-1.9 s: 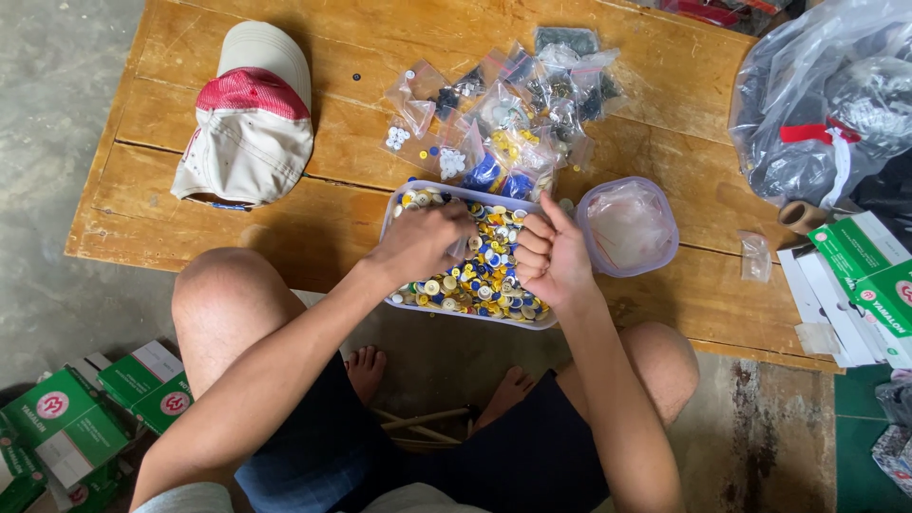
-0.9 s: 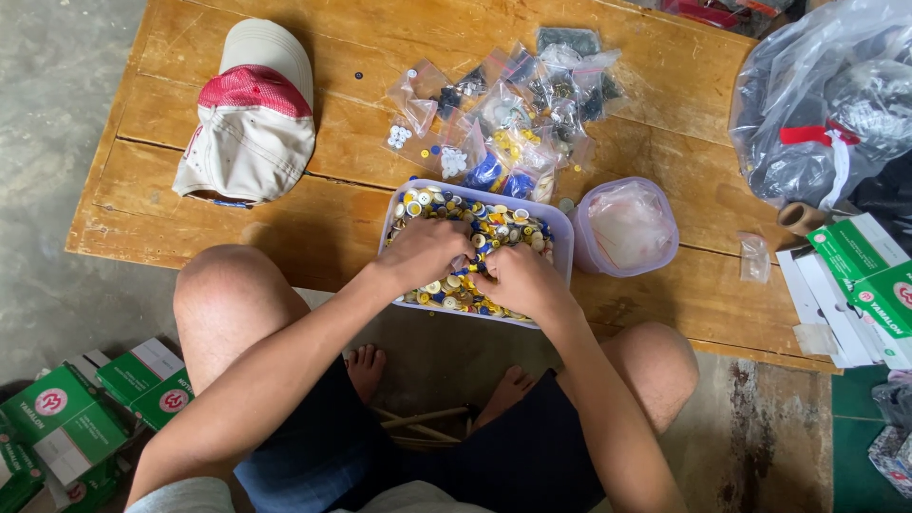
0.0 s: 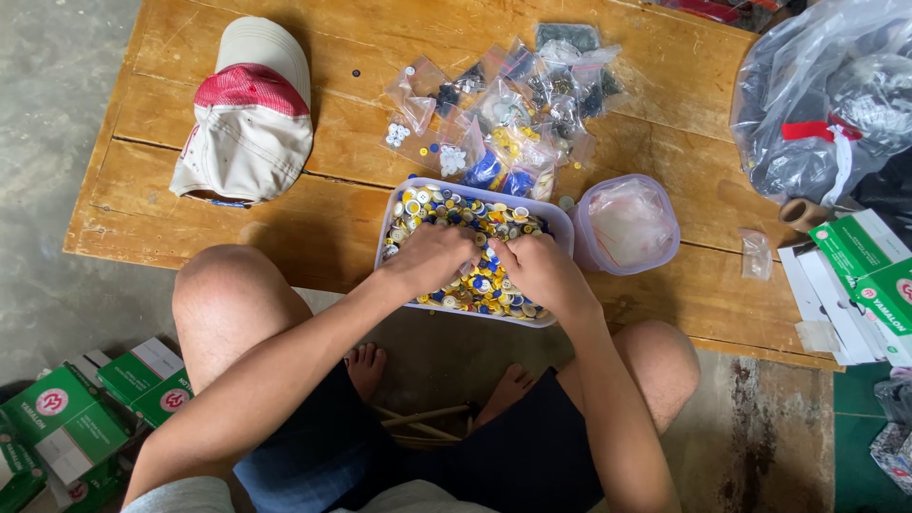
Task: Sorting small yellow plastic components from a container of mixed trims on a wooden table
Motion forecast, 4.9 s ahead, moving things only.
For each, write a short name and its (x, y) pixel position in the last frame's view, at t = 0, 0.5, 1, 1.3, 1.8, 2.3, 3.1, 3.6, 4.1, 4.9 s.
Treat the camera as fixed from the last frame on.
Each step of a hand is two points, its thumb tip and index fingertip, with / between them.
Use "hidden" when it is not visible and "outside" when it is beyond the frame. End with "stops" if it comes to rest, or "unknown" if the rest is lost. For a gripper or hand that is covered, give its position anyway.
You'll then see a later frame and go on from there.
small clear zip bag: (466, 266) (453, 233) (466, 253) (458, 244) (471, 258) (468, 258) (472, 259) (447, 225) (460, 270) (468, 263)
handful of small yellow buttons: hidden (516, 252) (512, 251) (507, 241) (509, 246) (509, 246) (500, 261) (527, 246) (557, 229) (544, 240)
left hand: (460, 269)/(471, 270) (459, 240)/(471, 240) (503, 252)/(515, 243) (485, 248)/(489, 241) (500, 258)/(508, 249) (491, 259)/(502, 253) (496, 251)/(504, 254) (462, 228)/(471, 222) (466, 278)/(477, 268) (466, 267)/(481, 263)
right hand: (492, 243)/(519, 277) (505, 214)/(508, 238) (508, 222)/(504, 223) (516, 212)/(493, 208) (513, 212)/(486, 207) (513, 212)/(487, 210) (509, 214)/(488, 218) (554, 201)/(526, 166) (558, 208)/(544, 165) (552, 198)/(532, 189)

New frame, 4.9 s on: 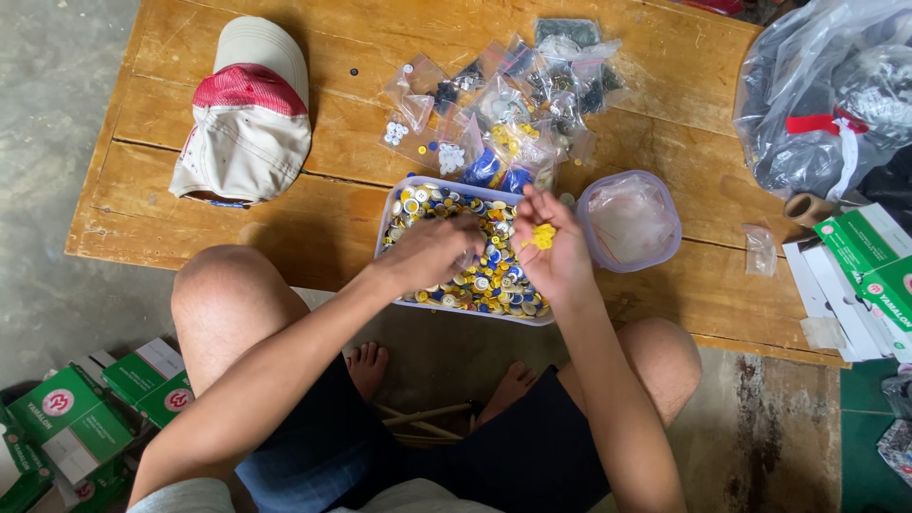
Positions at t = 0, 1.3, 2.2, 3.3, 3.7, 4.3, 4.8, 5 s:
small clear zip bag: (465, 261) (444, 223) (434, 214) (460, 267) (436, 247) (449, 265) stops
handful of small yellow buttons: (542, 237) (496, 243) (511, 238) (523, 250) (528, 255) hidden hidden hidden
left hand: (462, 265)/(478, 261) (477, 223)/(488, 220) (449, 212)/(460, 204) (457, 270)/(466, 263) (431, 256)/(442, 244) (447, 270)/(460, 265) stops
right hand: (550, 194)/(530, 186) (493, 209)/(489, 246) (505, 207)/(479, 198) (514, 202)/(490, 224) (509, 207)/(527, 245) (476, 273)/(471, 266) (480, 274)/(477, 266) (473, 268)/(472, 266)

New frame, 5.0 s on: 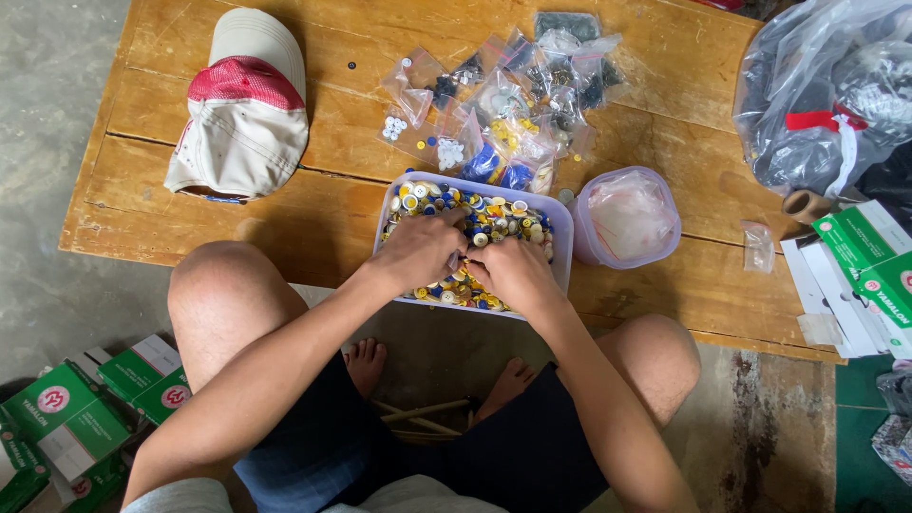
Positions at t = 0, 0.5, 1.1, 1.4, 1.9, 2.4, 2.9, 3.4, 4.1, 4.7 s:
small clear zip bag: (455, 262) (437, 221) (434, 217) (437, 219) (442, 217) (446, 217) (447, 220) (432, 210) (442, 216) (429, 265)
handful of small yellow buttons: hidden (509, 239) (517, 236) (514, 237) hidden hidden hidden (529, 229) (516, 237) (504, 245)
left hand: (454, 267)/(463, 260) (459, 229)/(469, 227) (458, 223)/(465, 219) (458, 230)/(465, 219) (471, 233)/(473, 204) (479, 218)/(481, 219) (484, 226)/(489, 221) (456, 216)/(458, 211) (479, 213)/(490, 215) (485, 226)/(494, 219)
right hand: (474, 265)/(473, 264) (474, 237)/(469, 228) (480, 232)/(473, 222) (476, 236)/(471, 225) (483, 223)/(478, 211) (483, 211)/(477, 194) (494, 213)/(486, 195) (537, 197)/(528, 224) (507, 212)/(473, 189) (492, 224)/(461, 190)

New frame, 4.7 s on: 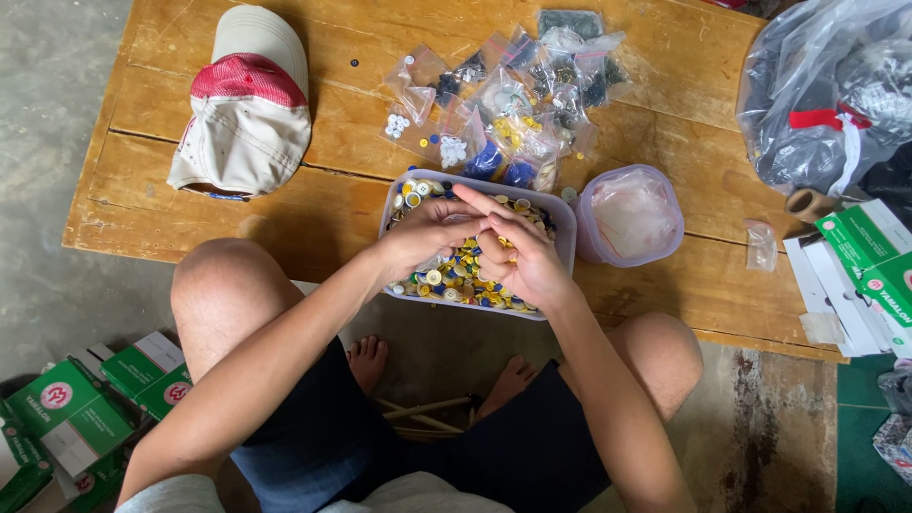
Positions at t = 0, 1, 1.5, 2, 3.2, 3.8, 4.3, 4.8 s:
small clear zip bag: (430, 262) (445, 209) (449, 236) (449, 220) (456, 242) (461, 237) (443, 208) (470, 240)
left hand: (487, 223)/(496, 216) (475, 195)/(490, 186) (448, 239)/(463, 227) (446, 219)/(466, 216) (441, 239)/(465, 234) (457, 236)/(469, 235) (475, 208)/(483, 202) (501, 233)/(518, 219)
right hand: (494, 221)/(463, 187) (521, 195)/(512, 208) (520, 197)/(535, 236) (518, 201)/(501, 209) (499, 236)/(493, 227) (492, 229)/(491, 228) (513, 206)/(510, 227) (502, 211)/(475, 215)

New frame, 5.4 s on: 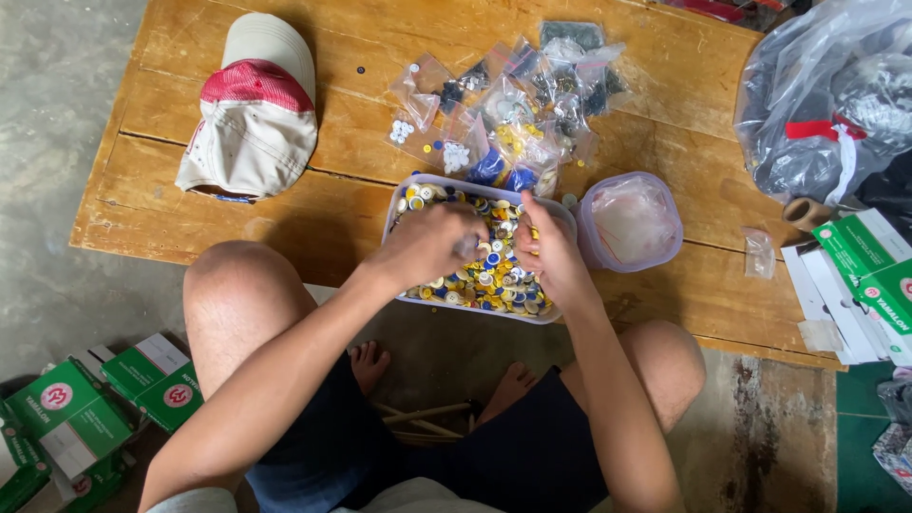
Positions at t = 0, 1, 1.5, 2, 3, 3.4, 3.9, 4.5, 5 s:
small clear zip bag: (466, 248) (471, 248) (493, 242) (487, 222) (471, 238) (458, 239) (471, 242) (466, 256) (475, 226)
left hand: (471, 255)/(487, 247) (466, 249)/(490, 239) (512, 262)/(514, 220) (511, 218)/(511, 204) (491, 242)/(488, 239) (487, 225)/(481, 213) (489, 186)/(488, 213) (494, 199)/(496, 184) (498, 241)/(496, 242)
right hand: (525, 191)/(526, 242) (539, 206)/(563, 239) (557, 197)/(551, 212) (541, 187)/(534, 230) (486, 241)/(450, 245) (484, 244)/(463, 253) (497, 234)/(474, 236) (499, 238)/(485, 257) (500, 249)/(480, 256)

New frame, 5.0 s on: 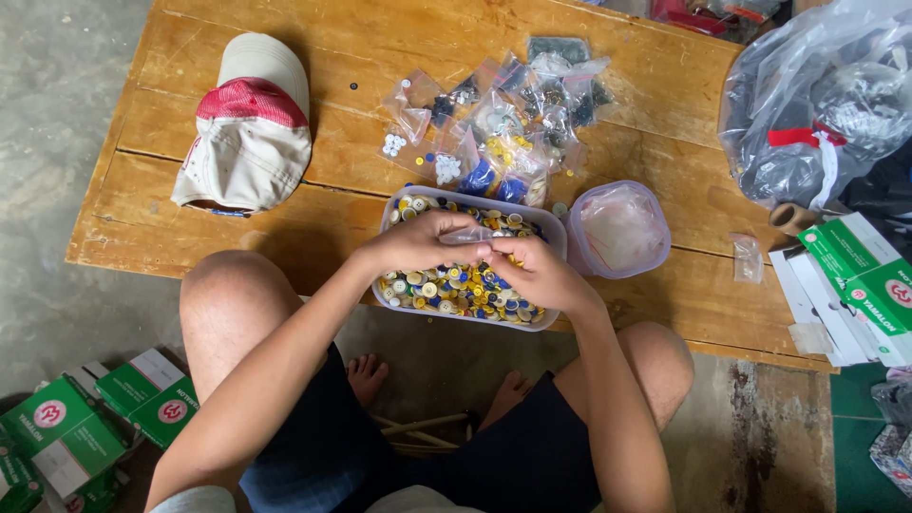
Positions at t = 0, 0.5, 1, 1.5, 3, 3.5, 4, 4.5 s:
small clear zip bag: (466, 237) (475, 230) (491, 256) stops
left hand: (489, 251)/(488, 252) (490, 235)/(490, 246) (512, 288)/(505, 246) (512, 281)/(503, 248) (511, 278)/(506, 253) (510, 280)/(505, 254) (511, 275)/(510, 246) (512, 277)/(513, 252)
right hand: (491, 258)/(472, 265) (505, 247)/(484, 240) (568, 195)/(555, 212) (577, 196)/(550, 216) (567, 198)/(533, 213) (564, 198)/(529, 202) (538, 200)/(546, 163) (573, 198)/(526, 187)

